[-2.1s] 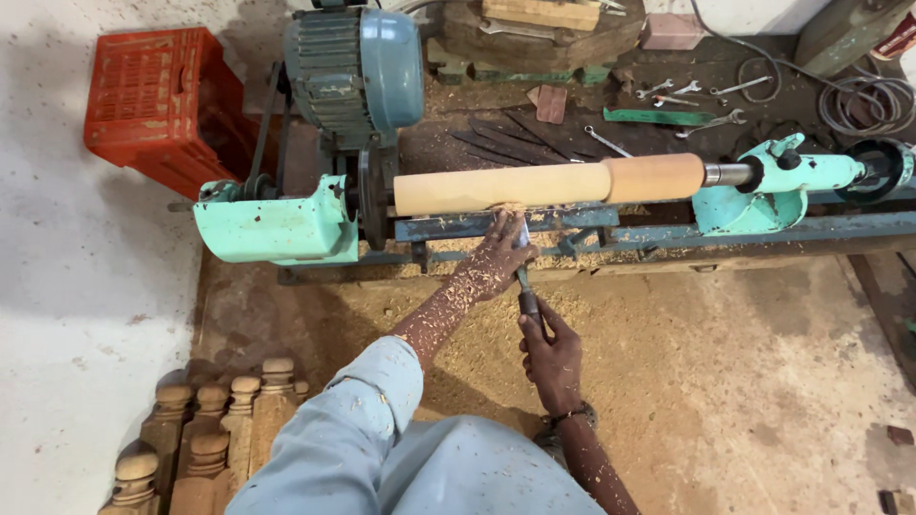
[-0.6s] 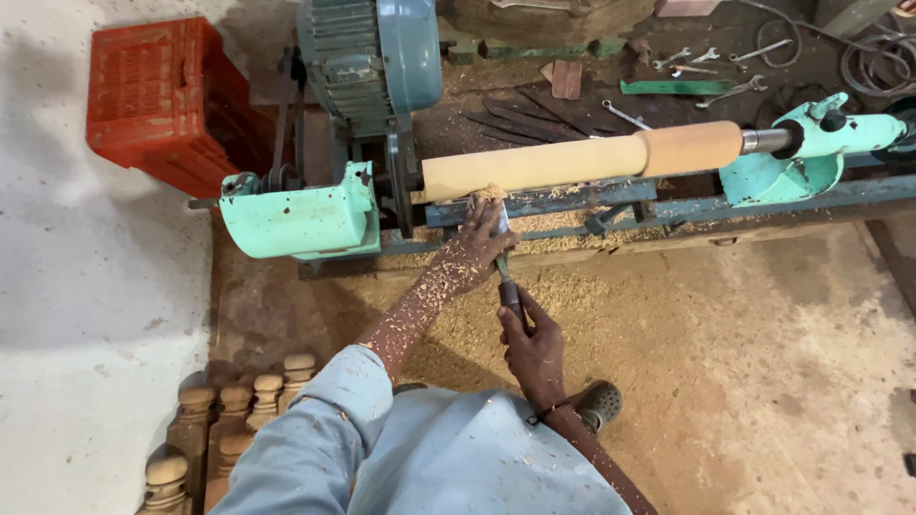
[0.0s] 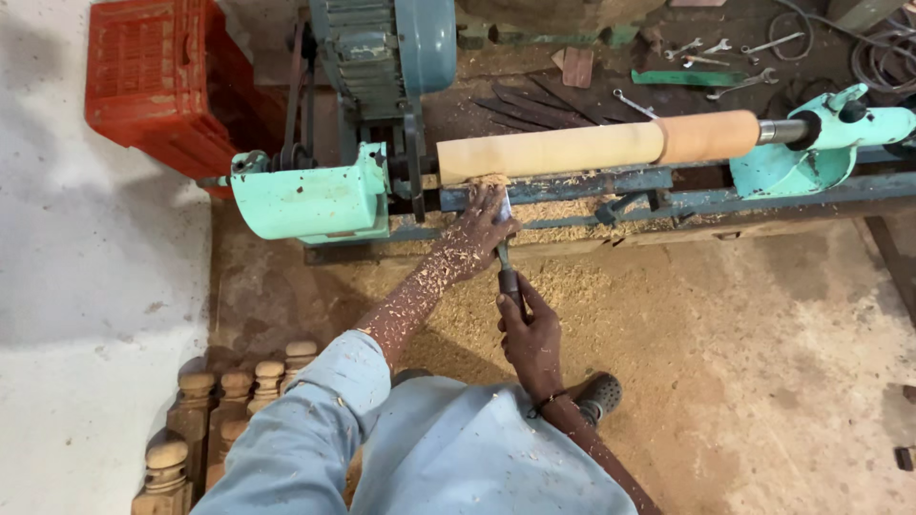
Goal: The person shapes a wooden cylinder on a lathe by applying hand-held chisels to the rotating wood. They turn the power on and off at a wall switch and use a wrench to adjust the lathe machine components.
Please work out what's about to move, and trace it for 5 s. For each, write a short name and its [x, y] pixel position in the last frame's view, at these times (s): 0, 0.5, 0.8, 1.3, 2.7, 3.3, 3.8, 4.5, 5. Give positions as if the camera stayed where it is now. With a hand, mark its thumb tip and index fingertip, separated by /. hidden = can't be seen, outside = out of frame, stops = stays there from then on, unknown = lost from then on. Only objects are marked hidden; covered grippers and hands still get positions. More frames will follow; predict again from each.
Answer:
flat chisel with dark handle: [507, 263] [491, 262] [486, 265] [476, 264] [730, 266] outside outside outside outside
left hand: [489, 243]/[517, 224] [476, 238]/[507, 224] [470, 242]/[501, 227] [468, 236]/[495, 224] [616, 142]/[613, 129] [577, 142]/[568, 126] outside outside outside
right hand: [501, 301]/[515, 276] [488, 302]/[501, 274] [485, 304]/[499, 276] [471, 306]/[489, 277] [750, 321]/[714, 288] outside outside outside outside

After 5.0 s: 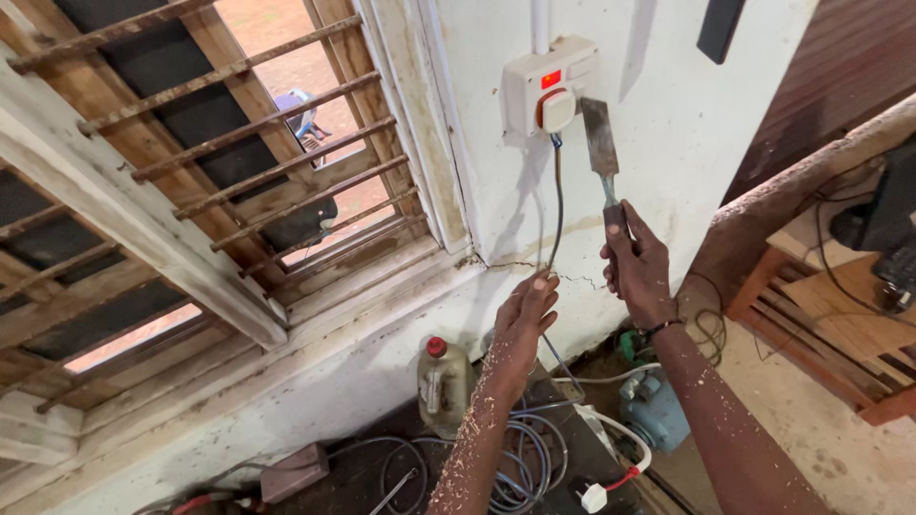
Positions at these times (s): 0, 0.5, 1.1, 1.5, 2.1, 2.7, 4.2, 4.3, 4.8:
flat chisel with dark handle: [610, 193] [620, 178] [498, 425] outside outside outside outside stops
left hand: [539, 281]/[543, 272] [554, 261]/[557, 252] [456, 376]/[454, 367] outside outside outside outside outside outside
right hand: [615, 226]/[624, 201] [625, 213]/[632, 187] [514, 476]/[515, 433] outside outside outside outside outside outside

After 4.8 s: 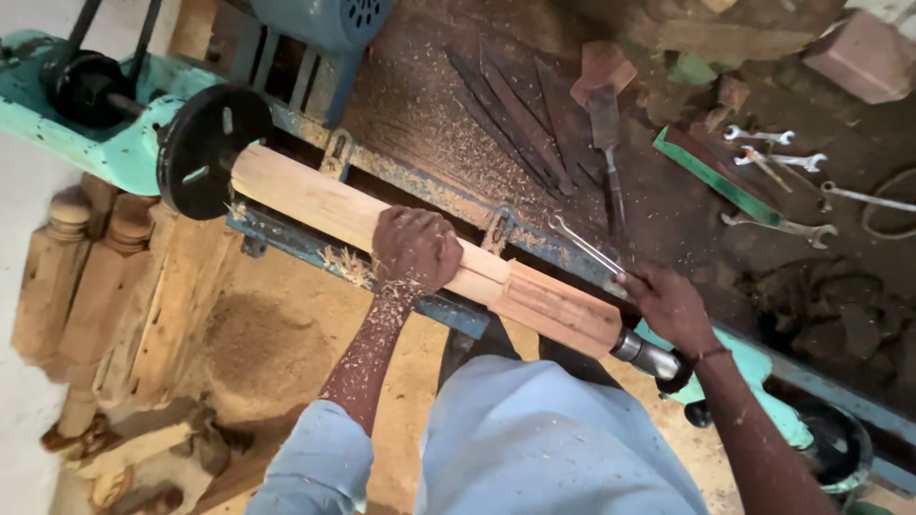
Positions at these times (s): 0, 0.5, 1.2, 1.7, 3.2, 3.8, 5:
long silver ring wrench: [593, 250] [536, 252] [525, 231] [526, 222] [522, 196] [505, 180] [553, 237]
left hand: [449, 232]/[446, 237] [446, 217]/[447, 218] [451, 209]/[446, 216] [487, 239]/[478, 233] [480, 261]/[479, 242] [481, 265]/[479, 250] [486, 264]/[478, 260]
right hand: [621, 277]/[625, 274] [566, 250]/[572, 257] [542, 220]/[556, 206] [546, 212]/[552, 200] [581, 119]/[541, 136] [498, 145]/[492, 152] [587, 228]/[593, 225]

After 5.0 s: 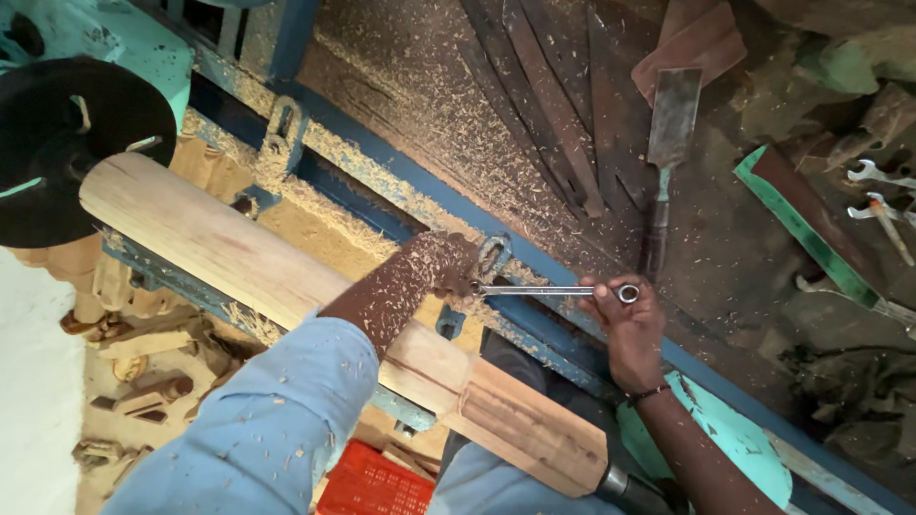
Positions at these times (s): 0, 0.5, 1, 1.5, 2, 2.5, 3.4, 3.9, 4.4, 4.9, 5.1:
long silver ring wrench: [552, 290] [551, 296] [546, 281] [545, 274] [539, 259] [465, 224] [604, 199] [573, 262] [540, 292] [545, 315] [542, 316]
left hand: [464, 302]/[456, 291] [462, 298]/[462, 280] [459, 293]/[465, 268] [463, 292]/[468, 272] [464, 290]/[469, 273] [458, 288]/[460, 273] [489, 305]/[485, 294] [468, 281]/[461, 276] [478, 291]/[466, 284] [485, 287]/[469, 280] [489, 283]/[471, 276]
right hand: [601, 289]/[610, 285] [595, 291]/[604, 288] [589, 274]/[597, 270] [716, 188]/[641, 182] [730, 228]/[651, 225] [447, 138]/[440, 145] [647, 167]/[661, 159] [617, 246]/[630, 232] [580, 290]/[592, 286] [590, 328]/[604, 329] [584, 331]/[592, 329]

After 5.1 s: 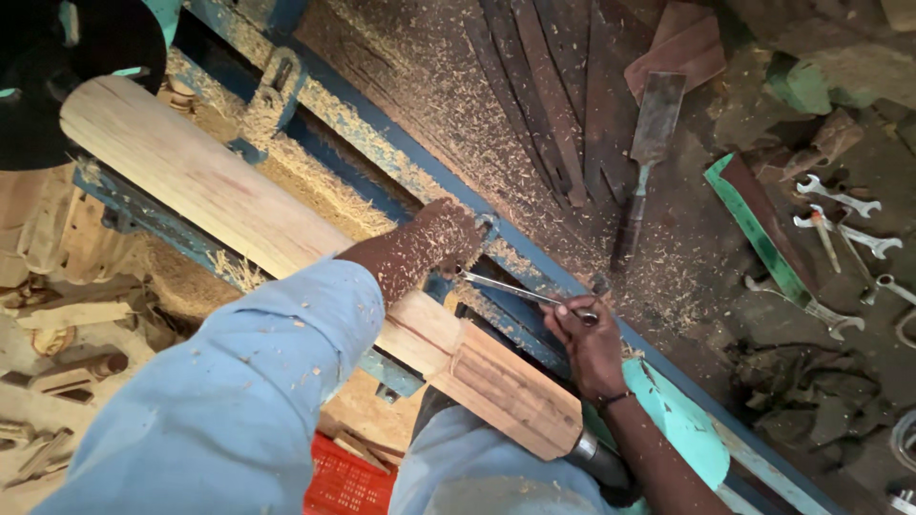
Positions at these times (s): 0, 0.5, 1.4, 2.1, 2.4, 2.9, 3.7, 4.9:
long silver ring wrench: [525, 293] [531, 250] [433, 210] [532, 259] [532, 267] [531, 283] [528, 277] [523, 241]
left hand: [478, 258]/[460, 252] [480, 248]/[458, 244] [342, 233]/[331, 228] [336, 228]/[334, 226] [336, 228]/[338, 229] [333, 228]/[335, 230] [331, 235]/[329, 234] [329, 235]/[329, 227]
right hand: [564, 310]/[572, 308] [565, 231]/[577, 220] [411, 163]/[396, 137] [574, 240]/[583, 230] [576, 261]/[588, 254] [571, 288]/[585, 286] [574, 288]/[583, 279] [560, 222]/[570, 204]

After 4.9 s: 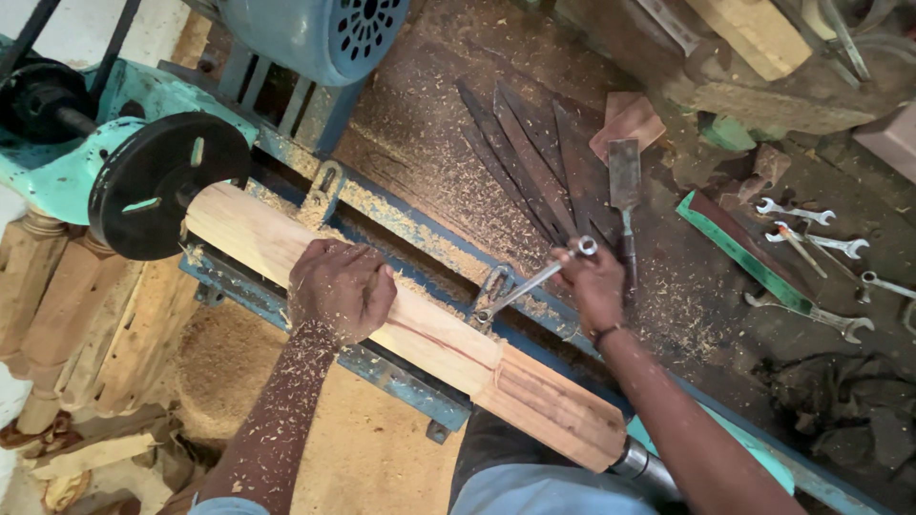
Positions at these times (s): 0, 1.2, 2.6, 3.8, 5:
long silver ring wrench: [535, 280] [508, 219] [396, 185] [368, 183] [377, 189]
left hand: [385, 266]/[382, 264] [380, 267]/[373, 266] [315, 151]/[314, 143] [318, 201]/[314, 197] [317, 190]/[322, 189]
right hand: [564, 257]/[569, 244] [516, 201]/[522, 191] [397, 138]/[399, 144] [395, 180]/[401, 177] [488, 137]/[448, 137]

